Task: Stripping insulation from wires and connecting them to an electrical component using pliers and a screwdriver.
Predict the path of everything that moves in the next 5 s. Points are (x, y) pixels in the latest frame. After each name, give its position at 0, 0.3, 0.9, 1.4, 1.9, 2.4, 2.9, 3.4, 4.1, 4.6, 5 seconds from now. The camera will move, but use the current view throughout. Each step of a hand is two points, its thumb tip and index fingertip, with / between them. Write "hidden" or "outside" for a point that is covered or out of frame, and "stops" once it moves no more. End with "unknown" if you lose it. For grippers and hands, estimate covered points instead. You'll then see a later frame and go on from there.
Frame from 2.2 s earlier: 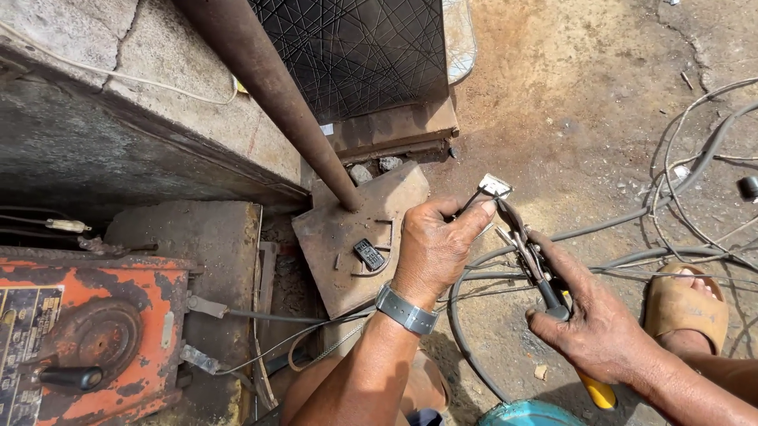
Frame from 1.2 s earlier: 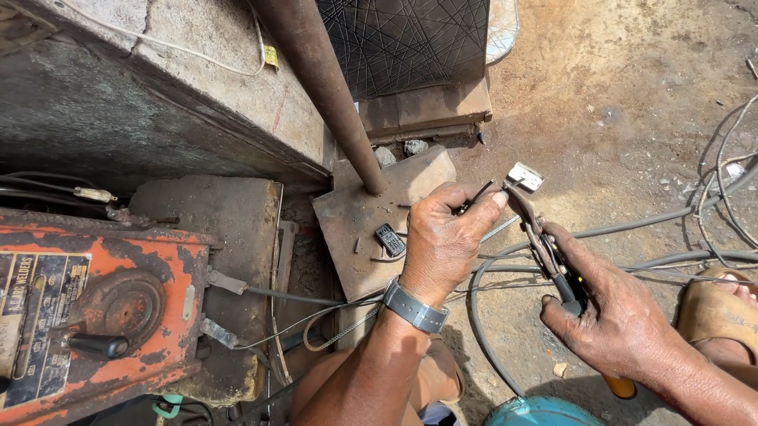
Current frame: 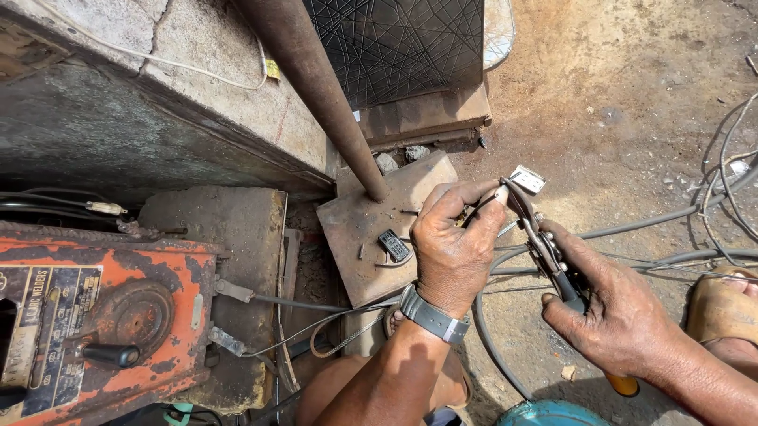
yellow-handled tin snips: (561, 282) (562, 277) (579, 271) (611, 261) (618, 272) (607, 285) (605, 286) (589, 281) (597, 286) (584, 290) (592, 289)
short black two-lead wire: (477, 209) (480, 212) (479, 207) (529, 205) (534, 197) (531, 200) (524, 208) (525, 203) (526, 209) (515, 197) (521, 200)
left hand: (498, 202)/(496, 189) (502, 202)/(499, 200) (501, 209)/(508, 199) (510, 201)/(547, 181) (552, 207)/(553, 189) (550, 204)/(550, 204) (546, 209)/(546, 216) (543, 200)/(552, 207) (534, 208)/(545, 210) (515, 193)/(522, 193) (519, 199)/(525, 201)
right hand: (558, 309)/(548, 226) (556, 302)/(553, 219) (565, 299)/(574, 220) (591, 288)/(605, 222) (598, 303)/(614, 223) (591, 312)/(597, 229) (595, 311)/(600, 228) (577, 301)/(581, 233) (587, 308)/(586, 229) (571, 314)/(569, 234) (580, 317)/(579, 235)

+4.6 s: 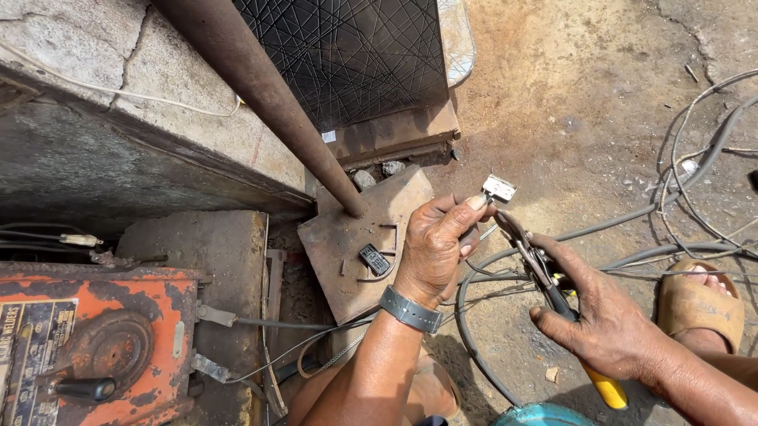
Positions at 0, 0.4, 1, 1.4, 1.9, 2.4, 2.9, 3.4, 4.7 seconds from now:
short black two-lead wire: (476, 209) (482, 212) (472, 226) (467, 227) (468, 225) (470, 224) (469, 232) (467, 233) (477, 213)
left hand: (475, 205)/(483, 206) (479, 211)/(486, 212) (495, 230)/(494, 232) (493, 230)/(492, 232) (492, 229)/(490, 232) (488, 230)/(491, 220) (490, 230)/(486, 228) (487, 235)/(484, 234) (474, 214)/(484, 211)
right hand: (543, 318)/(536, 240) (551, 320)/(545, 241) (556, 323)/(548, 240) (560, 324)/(550, 241) (556, 319)/(549, 241) (557, 328)/(550, 243) (559, 325)/(552, 240) (566, 324)/(556, 247) (542, 309)/(545, 230)

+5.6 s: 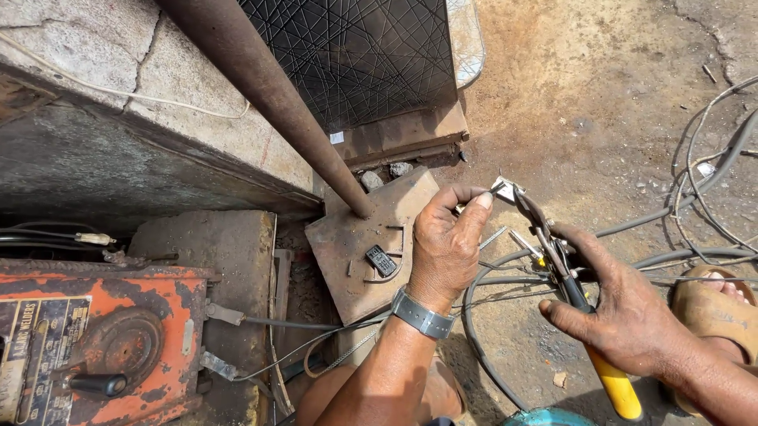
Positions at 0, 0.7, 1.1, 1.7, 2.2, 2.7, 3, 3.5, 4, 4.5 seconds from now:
yellow-handled tin snips: (567, 284) (584, 273) (579, 276) (578, 277) (563, 290) (583, 274) (589, 270) (598, 258) (605, 249) (572, 283)
short black two-lead wire: (474, 202) (494, 216) (486, 218) (498, 219) (494, 222) (504, 227) (506, 237) (510, 221) (499, 211) (491, 207)
left hand: (484, 203)/(488, 201) (493, 215)/(496, 221) (501, 214)/(503, 218) (506, 216)/(508, 222) (503, 210)/(504, 222) (518, 219)/(518, 231) (493, 206)/(500, 212) (525, 229)/(521, 220) (512, 214)/(512, 217) (507, 210)/(510, 208)
right hand: (552, 312)/(556, 232) (589, 316)/(549, 215) (593, 326)/(542, 212) (595, 322)/(547, 209) (574, 344)/(542, 240) (590, 331)/(564, 235) (595, 326)/(560, 228) (605, 318)/(564, 207) (597, 299)/(573, 203) (562, 317)/(564, 232)

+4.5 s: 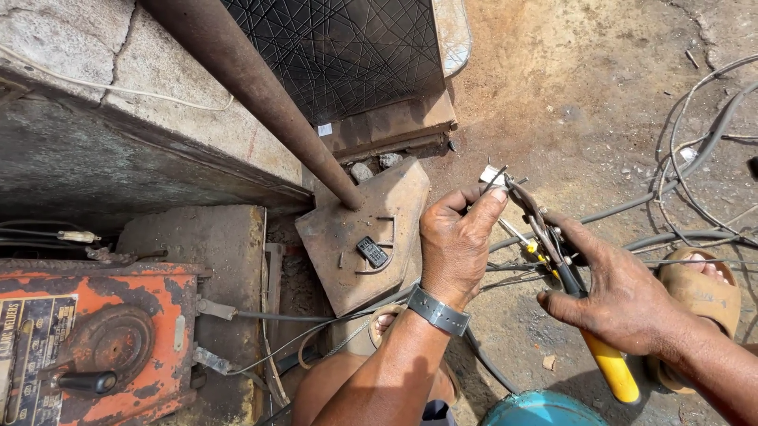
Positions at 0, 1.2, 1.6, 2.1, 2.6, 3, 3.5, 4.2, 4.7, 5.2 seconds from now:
yellow-handled tin snips: (561, 271) (553, 270) (553, 270) (631, 242) (618, 248) (604, 262) (564, 279) (553, 271) stops
short black two-lead wire: (480, 196) (476, 198) (476, 197) (508, 211) (486, 202) (475, 196) (480, 199) (483, 205) stops
left hand: (496, 199)/(499, 197) (489, 198)/(488, 200) (489, 196)/(490, 203) (511, 215)/(518, 209) (473, 200)/(489, 190) (483, 196)/(489, 194) (476, 194)/(479, 203) (488, 203)/(488, 214) (484, 205)/(482, 214) (484, 202)/(481, 209)
right hand: (552, 305)/(554, 221) (547, 299)/(545, 221) (547, 298)/(543, 222) (644, 266)/(583, 181) (593, 283)/(596, 195) (583, 301)/(593, 207) (552, 310)/(549, 221) (542, 306)/(538, 219) (544, 305)/(534, 218) (547, 304)/(532, 232)

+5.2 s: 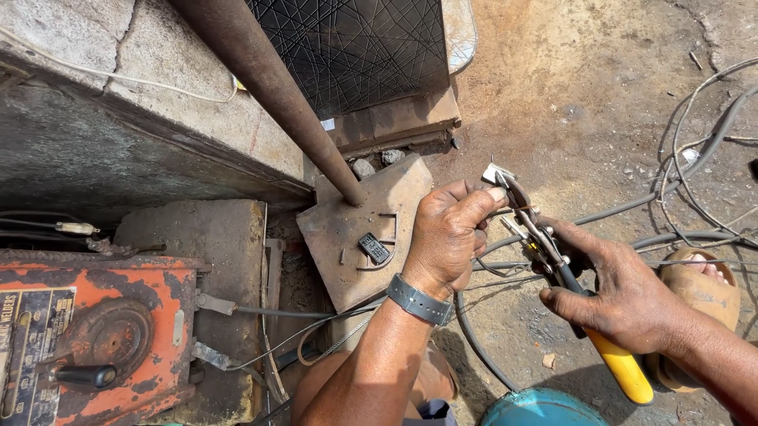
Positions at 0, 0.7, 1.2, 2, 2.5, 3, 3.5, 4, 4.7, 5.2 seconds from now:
yellow-handled tin snips: (561, 270) (624, 235) (611, 350) (589, 340) stops
short black two-lead wire: (489, 206) (476, 213) (455, 203) (502, 204) (514, 208) (509, 203) (526, 230) stops
left hand: (491, 197)/(488, 204) (484, 194)/(498, 193) (469, 195)/(467, 208) (530, 204)/(520, 216) (540, 208)/(530, 220) (534, 198)/(524, 212) (544, 236)/(536, 244) (550, 245)/(543, 252) (541, 241)/(535, 247) (544, 242)/(537, 249)
right hand: (552, 301)/(537, 229) (609, 241)/(615, 213) (579, 327)/(614, 335) (593, 233)/(583, 252) (574, 253)/(570, 219) (567, 238)/(570, 272) (573, 259)/(561, 224) (596, 230)/(597, 230) (598, 243)/(594, 213) (585, 218)/(594, 266)

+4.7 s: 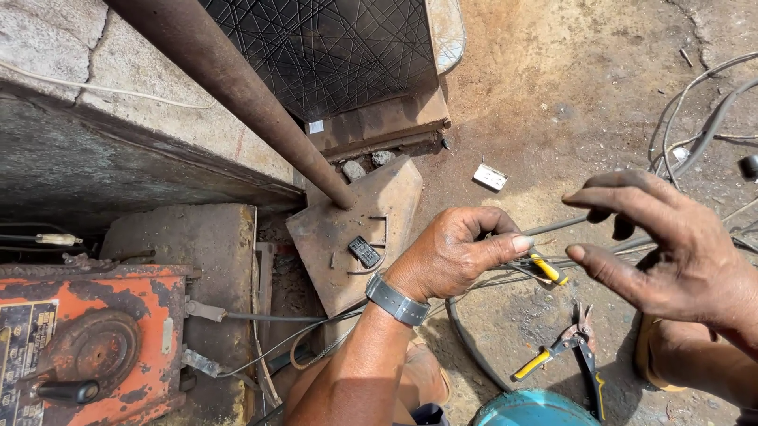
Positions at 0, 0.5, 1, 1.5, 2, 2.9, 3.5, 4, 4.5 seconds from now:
short black two-lead wire: (501, 238) (503, 240) (507, 243) (538, 196) (539, 192) (535, 218) (533, 221) (531, 220) (526, 220)
left hand: (523, 248)/(518, 254) (525, 249)/(519, 256) (509, 223)/(515, 231) (504, 216)/(481, 144) (518, 233)/(511, 210) (547, 241)/(555, 235) (546, 244)/(546, 247) (549, 244)/(545, 250) (539, 244)/(539, 249)
right hand: (582, 249)/(578, 218) (569, 223)/(578, 271) (547, 268)/(549, 270) (594, 220)/(601, 214) (587, 212)/(593, 201) (592, 252)/(577, 227) (597, 270)/(580, 237) (597, 262)/(580, 236) (619, 272)/(593, 242)

